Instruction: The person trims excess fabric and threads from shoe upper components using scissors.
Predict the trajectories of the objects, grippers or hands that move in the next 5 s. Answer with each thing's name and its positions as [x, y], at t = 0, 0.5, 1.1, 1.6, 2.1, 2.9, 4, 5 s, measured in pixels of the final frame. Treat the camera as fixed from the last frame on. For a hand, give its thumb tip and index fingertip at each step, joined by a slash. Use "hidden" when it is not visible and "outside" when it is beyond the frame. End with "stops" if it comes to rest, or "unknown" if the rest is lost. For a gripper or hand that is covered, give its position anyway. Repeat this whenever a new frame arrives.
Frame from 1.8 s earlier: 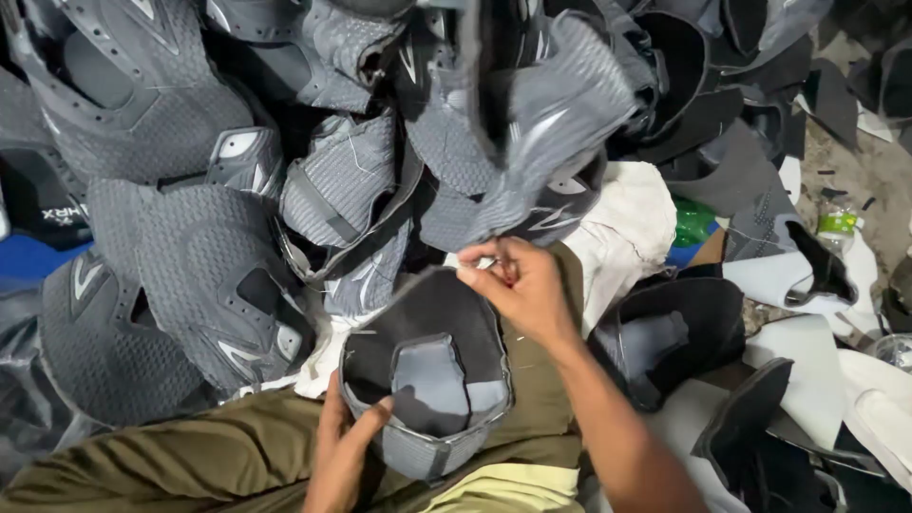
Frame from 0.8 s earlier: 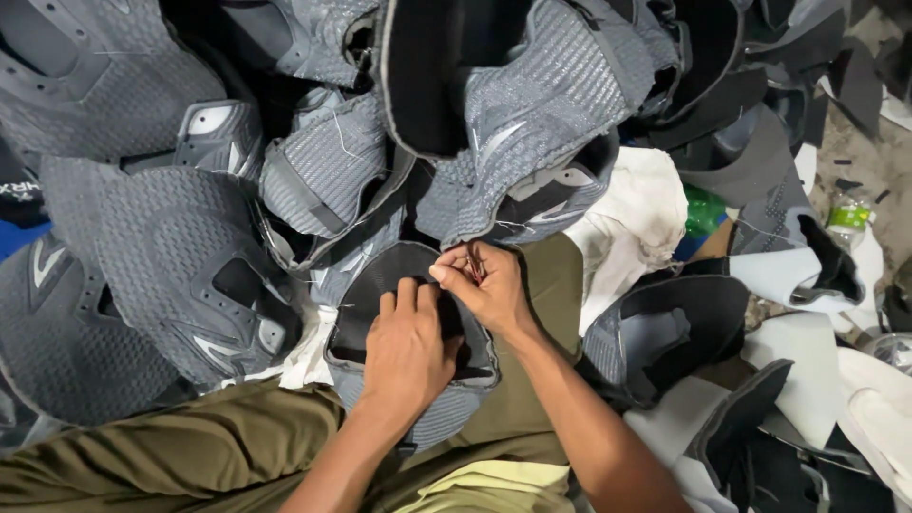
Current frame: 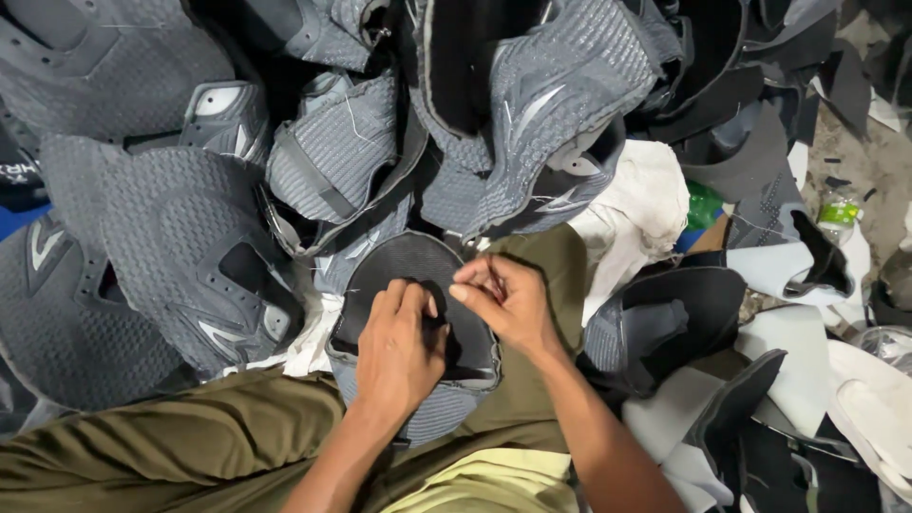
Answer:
red-handled thread snips: [480, 268] [471, 325] [455, 327] [450, 331] [446, 331] [452, 325] [438, 302] [429, 304]
left hand: [441, 331]/[426, 311] [426, 348]/[422, 314] [412, 352]/[415, 312] [410, 350]/[417, 313] [412, 349]/[416, 316] [401, 342]/[393, 317] [376, 344]/[356, 290] [320, 319]/[311, 323]
right hand: [459, 291]/[463, 283] [468, 349]/[470, 307] [452, 349]/[458, 312] [449, 351]/[454, 318] [446, 345]/[451, 321] [446, 342]/[454, 315] [429, 316]/[428, 291] [417, 320]/[421, 295]

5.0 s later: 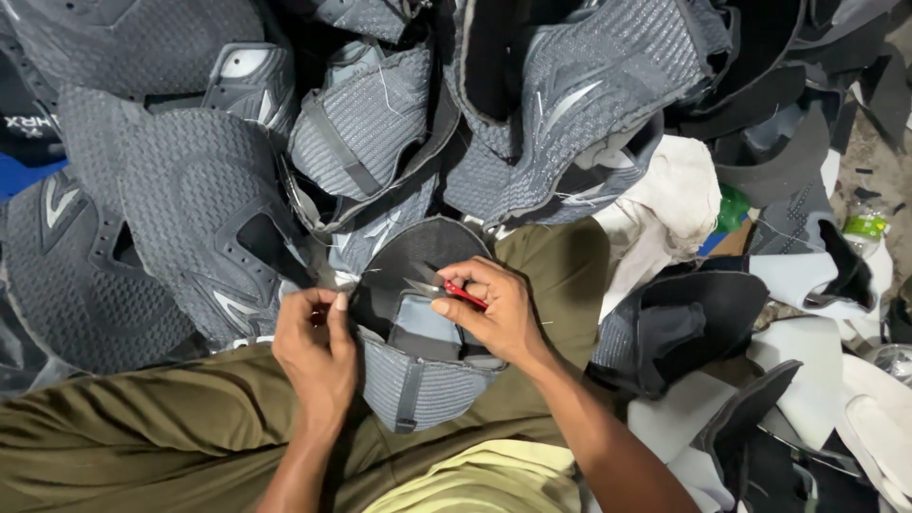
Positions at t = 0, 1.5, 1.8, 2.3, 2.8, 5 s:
red-handled thread snips: [450, 289] [444, 291] [447, 290] [429, 311] [388, 298] [673, 369]
grey knit shoe upper with HRX tongue: [425, 325] [424, 325] [428, 323] [428, 328] [435, 333] [531, 331]
left hand: [341, 296]/[332, 300] [366, 294]/[352, 283] [352, 295]/[358, 285] [340, 296]/[336, 297] [350, 304]/[347, 296] [438, 361]/[432, 293]
right hand: [438, 304]/[443, 280] [435, 307]/[440, 281] [439, 305]/[444, 281] [420, 329]/[429, 299] [379, 314]/[400, 299] [630, 387]/[628, 369]

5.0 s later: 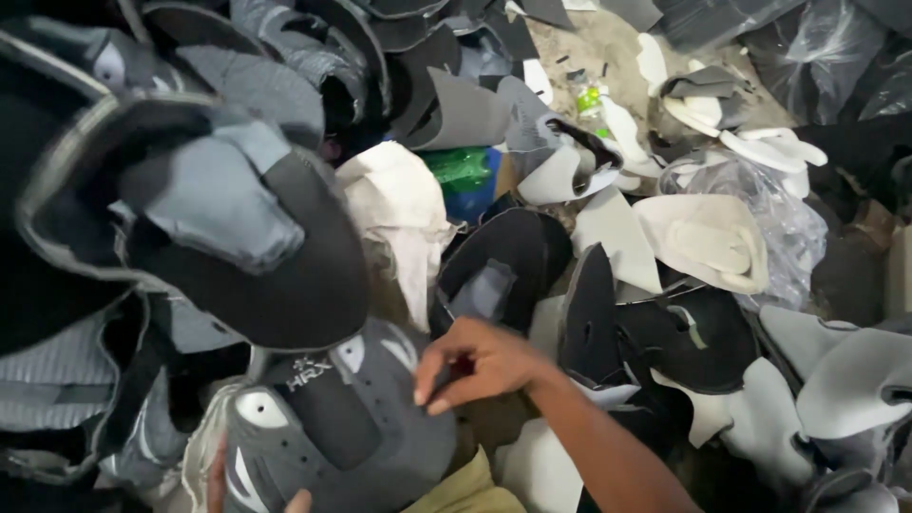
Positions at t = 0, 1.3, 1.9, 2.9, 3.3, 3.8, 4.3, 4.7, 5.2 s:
red-handled thread snips: [459, 366] [456, 302] [448, 317] [407, 366] [393, 356] [393, 361] [397, 365] [391, 365] [446, 312]
grey knit shoe upper with HRX tongue: [335, 420] [374, 381] [388, 348] [393, 330] [389, 326] [390, 326] [395, 326] [368, 374] [352, 336]
grey shoe upper with black lining: [200, 221] [200, 221] [200, 221] [200, 221] [200, 221] [200, 221] [200, 221] [200, 221] [171, 269]
left hand: [274, 512]/[231, 451] [325, 438]/[292, 420] [351, 379]/[315, 341] [310, 379]/[302, 346] [324, 376]/[317, 355] [321, 382]/[319, 364] [327, 409]/[333, 410] [229, 365]/[174, 355] [94, 327]/[77, 318]
right hand: [434, 410]/[422, 396] [425, 325]/[425, 305] [419, 336]/[417, 314] [405, 400]/[404, 358] [373, 381]/[387, 341] [376, 375]/[386, 355] [376, 383]/[389, 362] [386, 399]/[391, 347] [408, 328]/[438, 322]

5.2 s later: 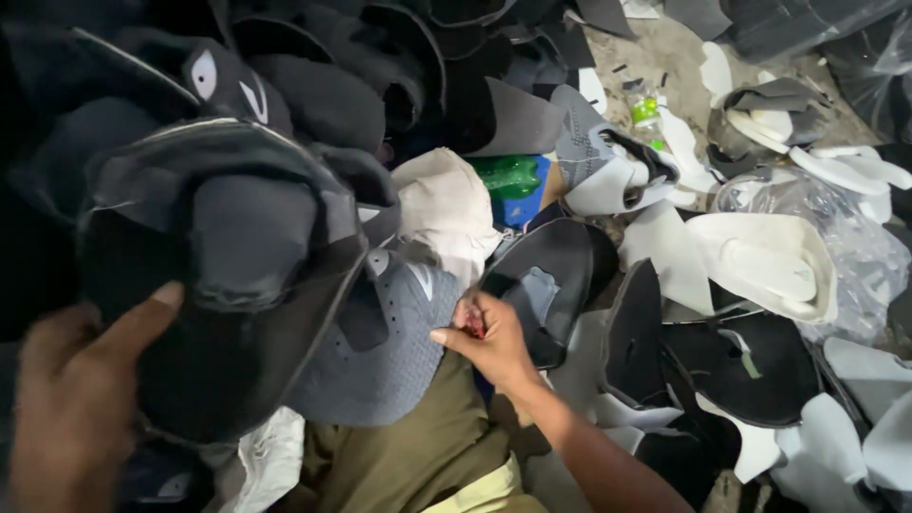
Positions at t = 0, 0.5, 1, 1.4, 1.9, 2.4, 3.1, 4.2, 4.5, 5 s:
red-handled thread snips: [475, 321] [485, 330] [545, 269] [528, 283] [534, 304] [477, 339] [501, 334] [531, 320] [537, 315] [524, 333]
grey knit shoe upper with HRX tongue: [382, 342] [329, 364] [430, 326] [432, 323] [434, 323] [432, 315] [434, 326] [470, 306] [482, 298] [465, 295]
grey shoe upper with black lining: [221, 278] [156, 337] [132, 335] [239, 343] stops
left hand: [145, 329]/[129, 319] [131, 397]/[123, 425] [149, 406]/[83, 407] [421, 384]/[405, 347] [435, 358]/[418, 351] [439, 371]/[430, 349] [373, 356]/[368, 358] [432, 400]/[407, 345] [441, 395]/[442, 381] [449, 373]/[420, 338]
right hand: [437, 335]/[466, 330] [443, 357]/[462, 341] [494, 291]/[523, 282] [484, 301]/[508, 292] [497, 326]/[518, 293] [464, 355]/[489, 329] [477, 349]/[483, 326] [490, 336]/[495, 334] [502, 322]/[505, 319] [474, 349]/[487, 342]

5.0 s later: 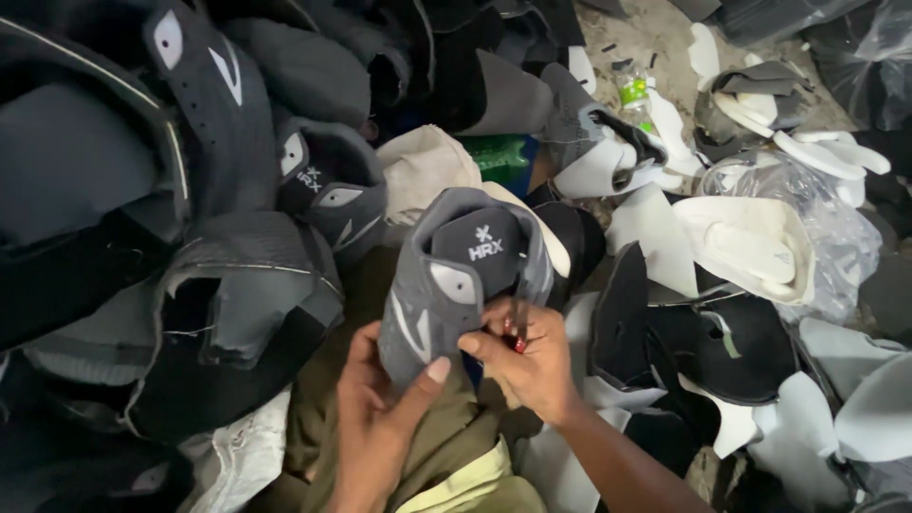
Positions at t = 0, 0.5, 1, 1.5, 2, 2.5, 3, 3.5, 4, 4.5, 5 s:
red-handled thread snips: [519, 325] [487, 298] [456, 300] [583, 288] [574, 283] [533, 328] [515, 382] [525, 354] [505, 300] [508, 306] [488, 299]
grey knit shoe upper with HRX tongue: [459, 285] [411, 275] [415, 282] [457, 292] [457, 299] [398, 298] [409, 335] [384, 370] [387, 370] [379, 362] [382, 364]
left hand: [441, 365]/[411, 328] [386, 335]/[365, 304] [401, 342]/[381, 304] [395, 402]/[391, 389] [431, 393]/[436, 372] [394, 347]/[378, 312] [335, 339]/[339, 349] [359, 406]/[359, 370] [322, 413]/[325, 390] [245, 371]/[275, 388] [250, 382]/[285, 388]
right hand: [466, 340]/[480, 333] [475, 324]/[489, 289] [442, 314]/[464, 298] [561, 310]/[570, 300] [541, 296]/[562, 301] [482, 354]/[484, 310] [462, 369]/[465, 363] [484, 379]/[477, 371] [470, 331]/[458, 303] [471, 339]/[469, 312] [461, 321]/[469, 270]

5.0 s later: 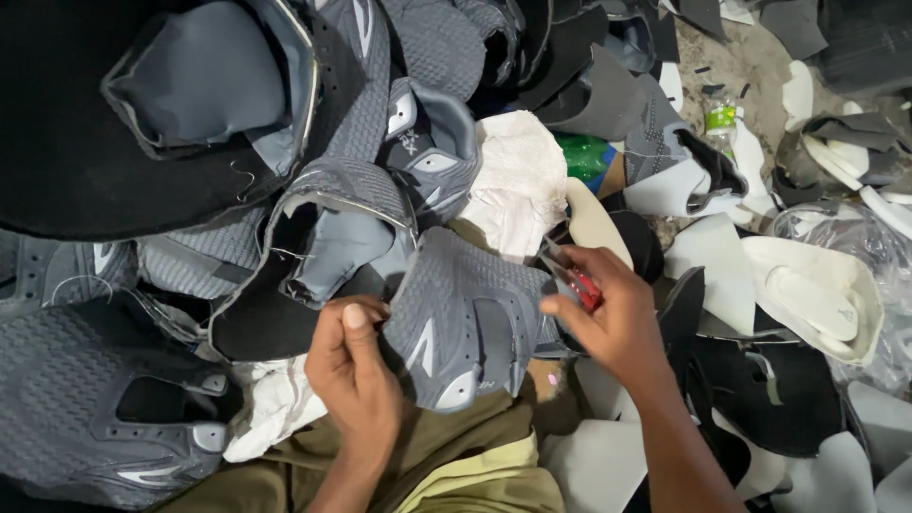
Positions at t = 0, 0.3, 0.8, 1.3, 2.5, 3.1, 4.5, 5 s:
red-handled thread snips: [576, 282] [493, 325] [470, 316] [566, 276] [535, 407] [549, 270] [638, 310] [585, 286]
grey knit shoe upper with HRX tongue: [467, 321] [484, 304] [498, 283] [469, 324] [471, 308] [443, 309] [424, 309] [431, 306]
left hand: [354, 307]/[378, 321] [391, 305]/[406, 313] [408, 316]/[415, 323] [367, 318]/[385, 334] [420, 337]/[427, 297] [413, 359]/[407, 320] [337, 402]/[310, 331] [389, 410]/[378, 351]
right hand: [545, 298]/[562, 251] [468, 344]/[493, 310] [454, 332]/[486, 324] [531, 278]/[557, 256] [531, 411]/[502, 399] [524, 277]/[523, 246] [590, 313]/[596, 286] [544, 305]/[536, 284]

